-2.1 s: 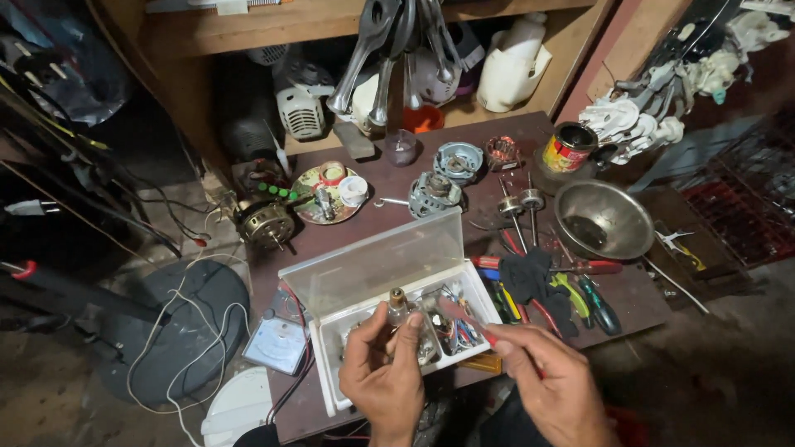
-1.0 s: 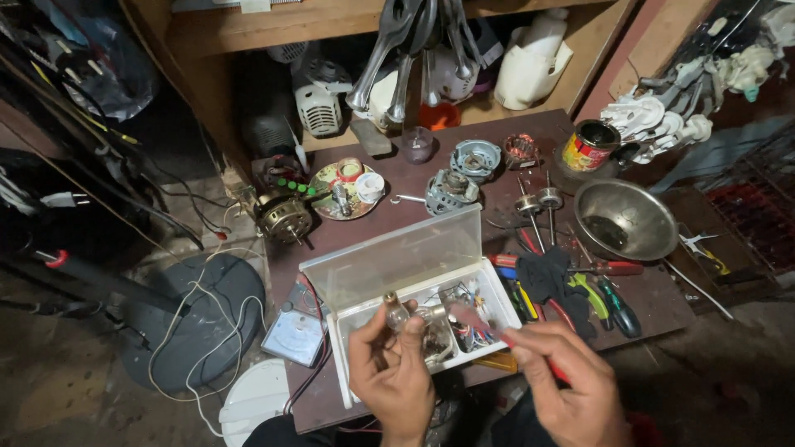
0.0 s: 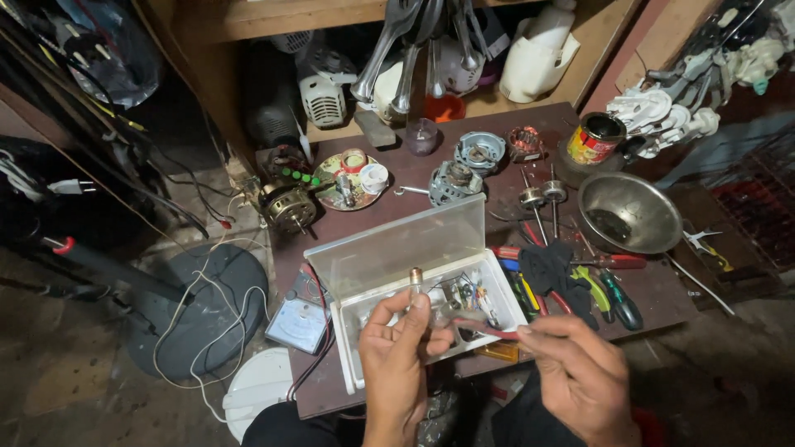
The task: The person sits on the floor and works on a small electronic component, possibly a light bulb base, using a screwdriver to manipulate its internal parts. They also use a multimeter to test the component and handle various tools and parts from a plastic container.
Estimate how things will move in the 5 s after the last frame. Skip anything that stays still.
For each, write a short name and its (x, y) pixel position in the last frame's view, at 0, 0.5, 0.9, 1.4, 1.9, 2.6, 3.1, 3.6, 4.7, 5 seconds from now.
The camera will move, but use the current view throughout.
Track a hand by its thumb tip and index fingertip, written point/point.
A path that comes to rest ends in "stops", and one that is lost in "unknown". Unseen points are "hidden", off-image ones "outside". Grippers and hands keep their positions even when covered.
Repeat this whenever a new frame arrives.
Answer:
red toothbrush: (512, 335) (522, 325) (532, 337) (540, 347) (537, 352) (531, 347) (538, 343) (520, 353) (506, 342) (500, 345)
small glass bulb with metal base: (416, 288) (434, 292) (433, 289) (448, 298) (459, 301) (446, 297) (446, 300) (433, 329) (425, 322) (408, 318)
small glass bulb with metal base: (441, 313) (450, 317) (458, 313) (471, 325) (475, 328) (474, 318) (469, 320) (451, 322) (434, 311) (430, 308)
left hand: (422, 301)/(415, 294) (432, 306)/(438, 299) (434, 304)/(432, 300) (450, 305)/(453, 311) (458, 309)/(465, 309) (454, 315)/(447, 306) (449, 313)/(447, 308) (440, 335)/(417, 324) (426, 332)/(414, 325) (419, 323)/(399, 321)
right hand: (524, 347)/(520, 336) (528, 339)/(523, 329) (540, 344)/(533, 334) (544, 353)/(538, 342) (542, 354)/(536, 344) (542, 354)/(536, 343) (545, 348)/(540, 338) (532, 359)/(522, 351) (521, 355)/(506, 342) (516, 359)/(500, 344)

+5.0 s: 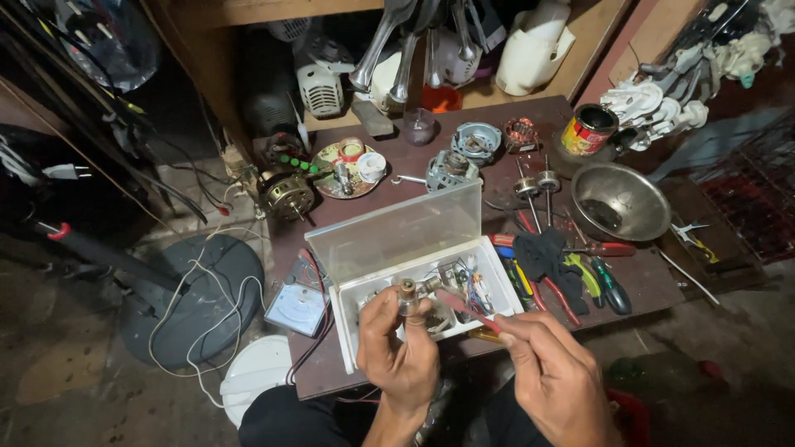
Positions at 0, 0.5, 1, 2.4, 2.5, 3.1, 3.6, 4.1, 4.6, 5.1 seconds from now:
red toothbrush: (494, 327) (487, 315) (558, 294) (632, 224) (648, 234) (640, 229) stops
small glass bulb with metal base: (406, 296) (420, 297) (401, 303) (386, 309) (369, 309) (337, 333) (315, 363) (261, 402) (249, 391) (243, 392)
small glass bulb with metal base: (427, 287) (429, 294) (430, 301) (409, 315) (394, 319) (356, 323) (335, 353) (284, 389) (272, 378) (266, 377)
white compartment box with clear lid: (416, 278) (416, 278) (416, 278) (416, 278) (416, 278) (416, 278) (416, 278) (416, 278) (411, 282) (466, 215)
left hand: (417, 301)/(398, 298) (423, 303)/(409, 298) (419, 315)/(389, 306) (394, 321)/(374, 300) (378, 321)/(356, 303) (340, 338)/(323, 326) (317, 363)/(298, 353) (273, 404)/(245, 398) (260, 390)/(237, 387) (255, 392)/(230, 390)
right hand: (509, 335)/(495, 321) (505, 326)/(493, 312) (560, 301)/(561, 286) (649, 230)/(659, 228) (659, 241)/(675, 269) (620, 376)/(613, 372) (606, 406)/(604, 421) (464, 343)/(439, 400) (455, 307)/(437, 345) (504, 252)/(484, 287)

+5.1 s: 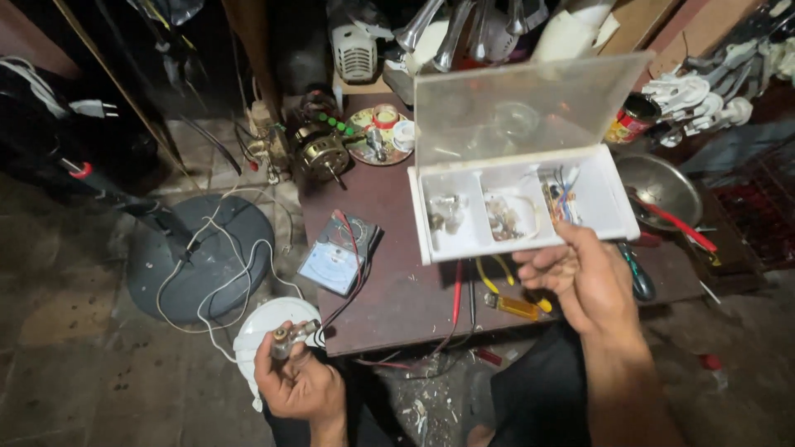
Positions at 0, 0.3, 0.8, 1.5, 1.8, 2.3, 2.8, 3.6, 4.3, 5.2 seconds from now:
red toothbrush: (673, 220) (673, 220) (673, 220) (673, 220) (673, 220) (673, 220) (677, 218) (676, 223) (608, 278) (441, 341)
small glass bulb with metal base: (281, 344) (279, 343) (286, 335) (410, 290) (424, 282) (409, 286) (426, 267) (426, 257) (418, 302) (405, 313)
small glass bulb with metal base: (303, 332) (302, 331) (308, 325) (420, 290) (418, 290) (415, 290) (433, 272) (437, 278) stops
white compartment box with clear lid: (522, 186) (483, 171) (448, 181) stops
left hand: (292, 344)/(268, 341) (291, 344)/(267, 339) (301, 337)/(276, 332) (414, 298)/(401, 285) (430, 293)/(414, 281) (425, 292)/(395, 285) (434, 277)/(419, 265) (432, 271)/(413, 249) (420, 317)/(411, 302) (410, 321)/(406, 316)
right hand: (557, 226)/(532, 260) (514, 203)/(492, 225) (476, 205)/(456, 231) (614, 318)/(606, 317) (628, 321)/(618, 318) (630, 315)/(624, 312) (695, 218)/(703, 213) (696, 242)/(689, 212) (620, 295)/(625, 276) (455, 353)/(443, 330)

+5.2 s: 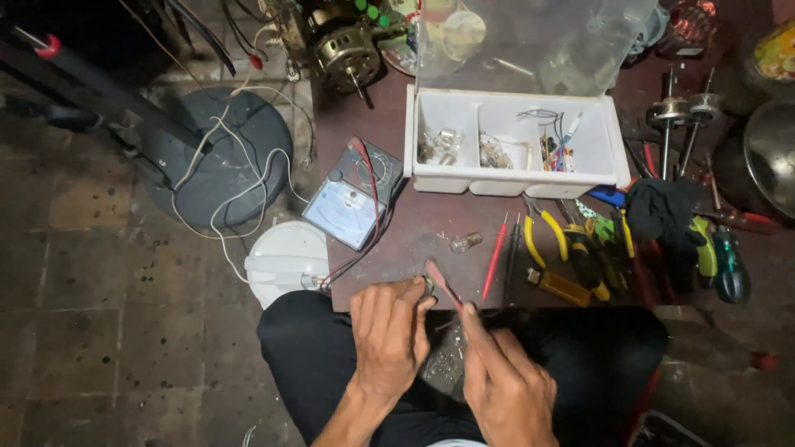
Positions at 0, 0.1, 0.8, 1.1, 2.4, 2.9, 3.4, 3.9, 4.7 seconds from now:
red toothbrush: (462, 308) (460, 312) (459, 291) (474, 309) (547, 253) (559, 262) stops
blue utility knife: (609, 196) (609, 196) (609, 196) (609, 196) (609, 196) (640, 166) (675, 133) (488, 305) (465, 315)
black cloth: (662, 216) (662, 216) (662, 216) (662, 216) (662, 216) (663, 205) (679, 213) (701, 224) (701, 224)
left hand: (429, 300)/(425, 291) (429, 299)/(425, 292) (432, 300)/(426, 285) (432, 301)/(425, 292) (413, 295)/(404, 278) (419, 298)/(413, 281) (419, 301)/(412, 287) (429, 317)/(419, 304) (426, 314)/(420, 298)
right hand: (477, 335)/(468, 308) (478, 336)/(467, 310) (473, 321)/(469, 288) (490, 344)/(484, 311) (586, 269)/(579, 245) (611, 195)/(618, 185) (682, 188)/(707, 167) (512, 329)/(506, 306) (487, 339)/(482, 324)

